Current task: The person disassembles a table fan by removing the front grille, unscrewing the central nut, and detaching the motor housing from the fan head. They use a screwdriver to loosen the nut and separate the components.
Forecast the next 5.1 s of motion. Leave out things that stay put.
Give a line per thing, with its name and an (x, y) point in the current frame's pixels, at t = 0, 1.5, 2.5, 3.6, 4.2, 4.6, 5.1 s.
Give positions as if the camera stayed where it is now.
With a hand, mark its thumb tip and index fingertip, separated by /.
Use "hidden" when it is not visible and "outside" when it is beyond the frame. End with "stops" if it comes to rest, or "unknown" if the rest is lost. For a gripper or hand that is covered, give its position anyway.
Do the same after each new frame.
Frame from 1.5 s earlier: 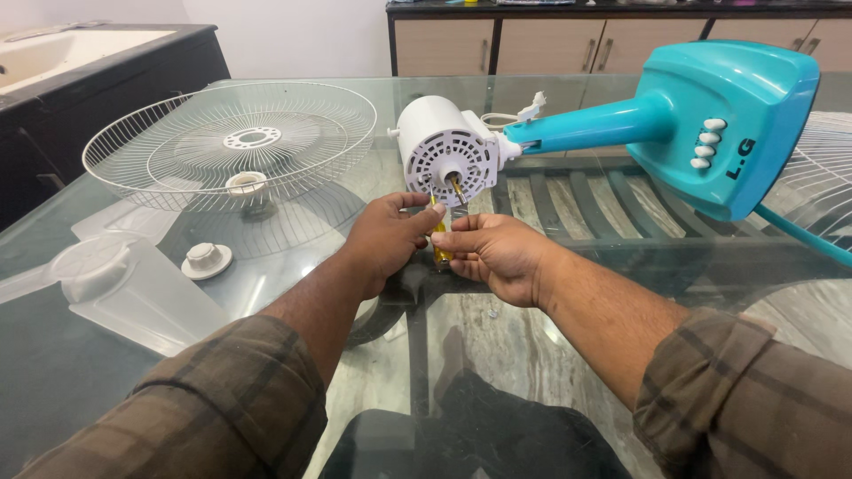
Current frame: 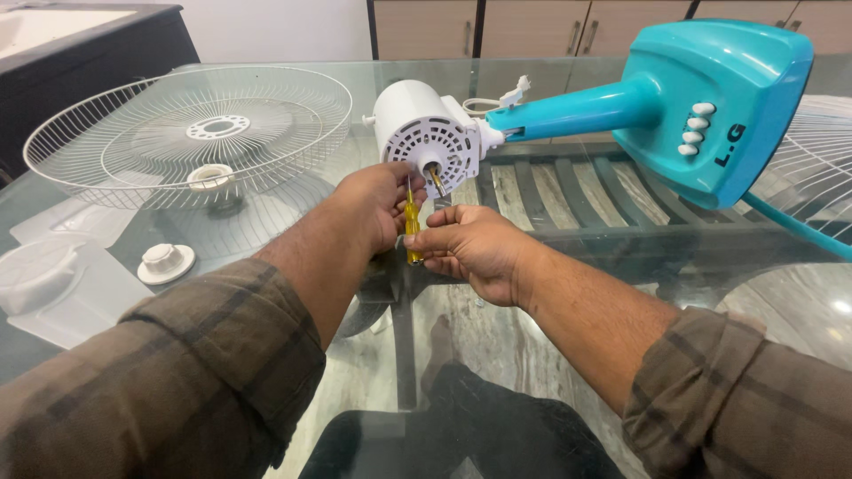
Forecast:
yellow-handled screwdriver: (411, 224) (509, 197) stops
left hand: (408, 163)/(414, 174) (411, 166)/(420, 174) (408, 167)/(420, 178) (301, 227)/(292, 223) (293, 238)/(286, 234) (296, 240)/(286, 234) (307, 241)/(286, 230)
right hand: (412, 239)/(426, 223) (524, 218)/(528, 209) (523, 220)/(529, 212) stops

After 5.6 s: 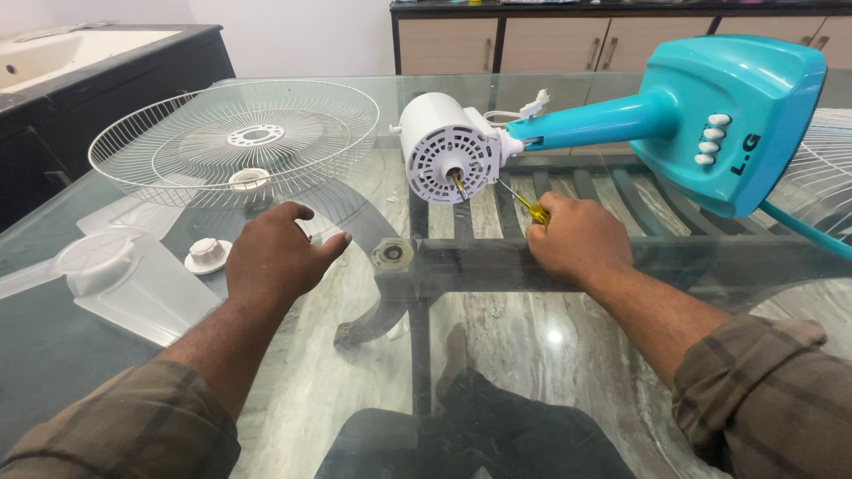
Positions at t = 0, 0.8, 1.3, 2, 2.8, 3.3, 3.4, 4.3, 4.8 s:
yellow-handled screwdriver: (528, 205) (542, 199) (546, 202) (540, 208) (490, 213) (461, 221) stops
left hand: (346, 243)/(305, 220) (415, 206)/(398, 215) (473, 192)/(481, 204) (435, 199)/(440, 214) (454, 269)/(431, 262) (466, 278)/(445, 224) (462, 276)/(447, 219) (462, 270)/(445, 244) (462, 270)/(447, 245)
right hand: (538, 230)/(544, 221) (545, 221)/(548, 215) (547, 223)/(550, 220) (544, 229)/(548, 217) (479, 205)/(480, 217) (456, 212)/(450, 228) (458, 210)/(449, 227) (461, 211)/(442, 218) (462, 209)/(443, 220)

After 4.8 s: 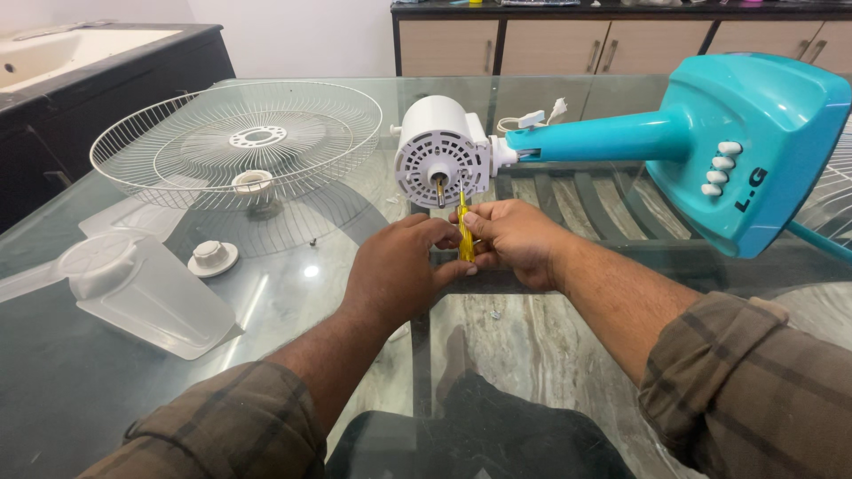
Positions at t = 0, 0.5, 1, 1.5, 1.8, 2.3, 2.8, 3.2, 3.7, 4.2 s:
left hand: (468, 274)/(452, 248) (468, 270)/(453, 243) (470, 264)/(452, 235) (470, 264)/(452, 239) (469, 264)/(450, 251) (473, 263)/(453, 251) (471, 266)/(455, 255) (472, 253)/(451, 237) (438, 183)/(453, 216) (446, 193)/(449, 211)
right hand: (467, 212)/(448, 223) (468, 210)/(449, 224) (467, 219)/(451, 229) stops

